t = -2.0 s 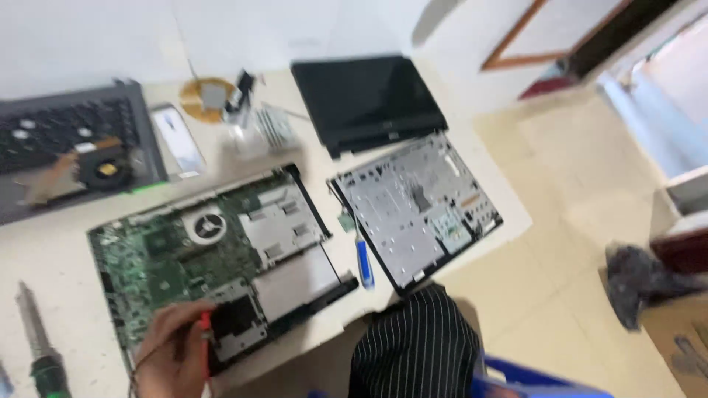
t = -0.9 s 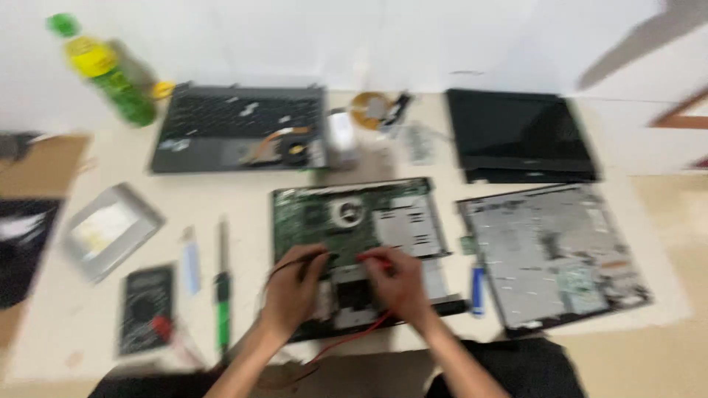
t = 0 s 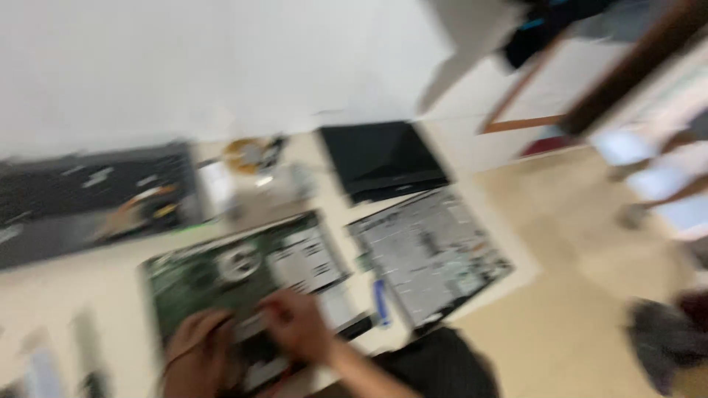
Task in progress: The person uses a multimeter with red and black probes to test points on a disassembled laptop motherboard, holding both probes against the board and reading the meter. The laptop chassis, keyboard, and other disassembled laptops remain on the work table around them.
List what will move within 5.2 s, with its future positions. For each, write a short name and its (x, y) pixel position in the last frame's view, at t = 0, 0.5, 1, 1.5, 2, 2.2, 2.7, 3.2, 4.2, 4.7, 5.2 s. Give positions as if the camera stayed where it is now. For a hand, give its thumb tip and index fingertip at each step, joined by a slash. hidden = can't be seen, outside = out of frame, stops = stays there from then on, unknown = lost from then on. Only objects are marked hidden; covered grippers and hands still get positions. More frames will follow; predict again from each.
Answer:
red multimeter probe: (278, 312) (267, 312) (264, 312) (262, 315) (255, 323) (252, 317) (258, 320) (263, 311) (278, 327) (303, 348) (276, 326)
black multimeter probe: (219, 326) (204, 329) (206, 328) (207, 328) (207, 330) (209, 329) (208, 330) (208, 328) (221, 317) stops
right hand: (268, 312)/(259, 307) (258, 313)/(247, 308) (255, 315)/(251, 314) (255, 319)/(251, 318) (249, 326)/(245, 319) (249, 324)/(244, 318) (248, 323)/(244, 317) (254, 315)/(252, 311) (279, 336)/(274, 321) (302, 348)/(318, 358) (275, 333)/(270, 320)

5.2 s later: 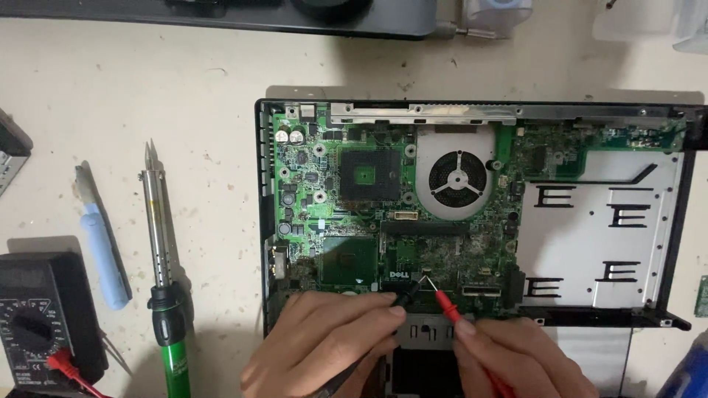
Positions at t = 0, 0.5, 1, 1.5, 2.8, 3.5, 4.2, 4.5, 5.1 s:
red multimeter probe: (465, 334) (469, 329) (479, 325) (477, 350) (487, 383) (480, 380) (478, 371) (487, 377) (497, 337)
black multimeter probe: (385, 323) (382, 324) (368, 337) (354, 357) (358, 359) (361, 358) (360, 360) (361, 361) (356, 371)
left hand: (396, 355)/(409, 304) (383, 357)/(406, 307) (391, 336)/(407, 304) (368, 352)/(390, 322) (379, 363)/(397, 334) (380, 365)/(399, 333) (380, 366)/(399, 334) (376, 365)/(399, 336) (374, 382)/(393, 345)
right hand: (455, 340)/(458, 317) (462, 332)/(459, 319) (465, 321)/(460, 325) (466, 353)/(461, 336) (470, 372)/(468, 363) (461, 371)/(459, 365) (464, 367)/(459, 352) (473, 371)/(467, 353) (451, 338)/(448, 316)

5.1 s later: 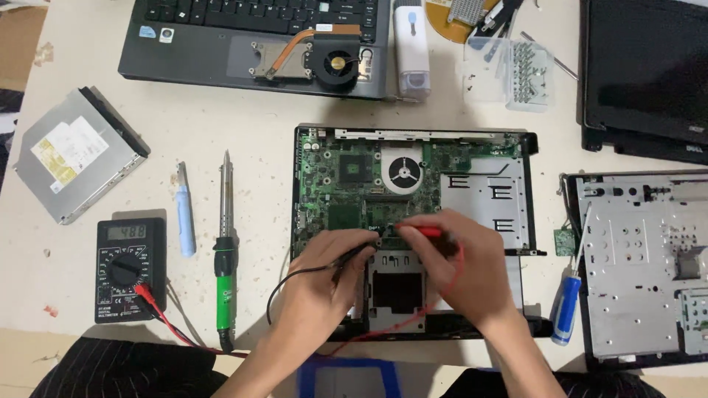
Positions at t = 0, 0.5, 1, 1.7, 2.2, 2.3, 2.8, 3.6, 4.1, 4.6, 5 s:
red multimeter probe: (427, 232) (454, 245) (423, 283) (422, 287) (389, 281) (401, 277) (466, 250) (457, 245) (450, 251) (459, 267) (463, 271)
left hand: (364, 252)/(373, 238) (367, 253)/(373, 243) (384, 253)/(374, 238) (369, 239)/(361, 226) (370, 250)/(371, 240) (369, 246)/(371, 235) (373, 244)/(384, 228) (371, 249)/(378, 233) (371, 251)/(381, 235) (374, 256)/(381, 237) (374, 257)/(381, 238)
right hand: (404, 235)/(402, 227) (438, 236)/(431, 234) (421, 271)/(423, 254) (432, 264)/(426, 270) (387, 271)/(397, 251) (435, 262)/(431, 246) (452, 241)/(448, 231) (447, 242)/(439, 232) (439, 247)/(429, 235) (450, 262)/(440, 257) (452, 262)/(441, 257)

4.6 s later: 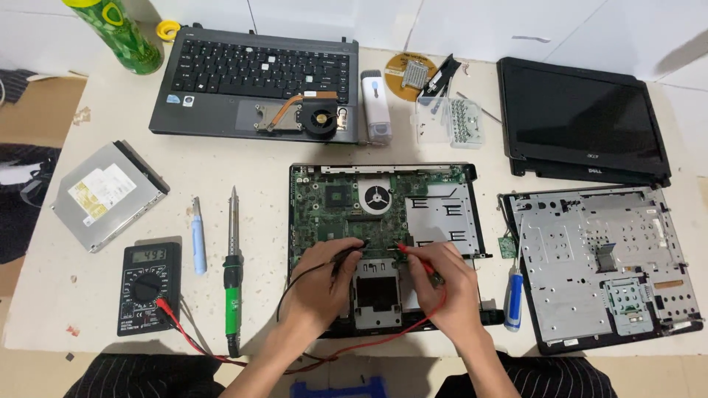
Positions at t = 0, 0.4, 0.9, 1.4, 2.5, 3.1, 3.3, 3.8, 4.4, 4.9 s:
red multimeter probe: (420, 261) (424, 264) (436, 256) (434, 238) (436, 254) (417, 273) (414, 261) (408, 255) (402, 256) (393, 248)
black multimeter probe: (346, 253) (346, 253) (346, 252) (348, 252) (349, 252) (348, 254) (348, 252) (343, 248) (333, 245) (333, 244)
left hand: (355, 256)/(360, 244) (355, 257)/(360, 245) (355, 259)/(360, 245) (355, 255)/(360, 245) (358, 257)/(363, 245) (358, 257)/(361, 245) (355, 255)/(360, 243) (349, 248)/(355, 239) (342, 244)/(347, 232) (343, 244)/(346, 232)
right hand: (413, 257)/(405, 254) (415, 258)/(407, 255) (429, 251)/(424, 249) (426, 236)/(420, 236) (427, 256)/(420, 254) (406, 270)/(405, 267) (403, 261)/(404, 259) (399, 254)/(397, 252) (392, 252)/(392, 256) (382, 245)/(380, 240)

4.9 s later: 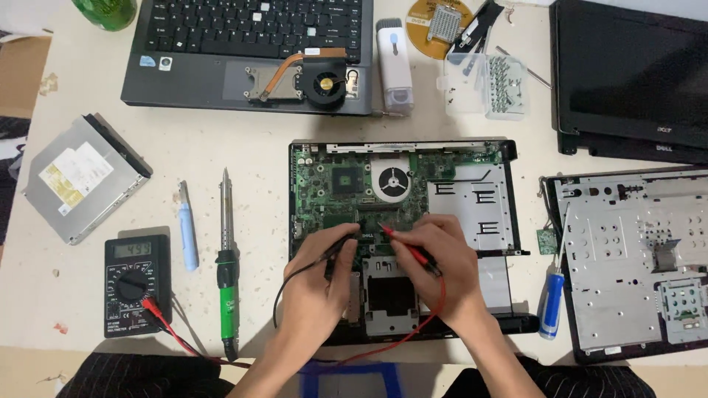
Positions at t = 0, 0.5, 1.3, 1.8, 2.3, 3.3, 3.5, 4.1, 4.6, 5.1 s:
red multimeter probe: (410, 248) (402, 245) (390, 248) (396, 243) (390, 248) (393, 243) (396, 243) (403, 246) (405, 248) (409, 249)
black multimeter probe: (338, 244) (338, 242) (336, 239) (330, 238) (332, 237) (320, 235) (318, 235) (335, 242) (337, 245) (338, 246)
left hand: (350, 246)/(355, 229) (345, 244)/(352, 227) (342, 243)/(349, 226) (333, 242)/(344, 226) (335, 242)/(346, 228) (325, 237)/(337, 223) (325, 236)/(339, 224) (343, 244)/(349, 228) (348, 247)/(351, 232) (352, 248)/(355, 236)
right hand: (398, 243)/(395, 238) (389, 241)/(389, 236) (378, 247)/(377, 238) (382, 242)/(381, 233) (378, 248)/(377, 238) (381, 238)/(378, 230) (383, 238)/(382, 230) (390, 242)/(388, 237) (393, 242)/(394, 240) (401, 245)/(398, 240)

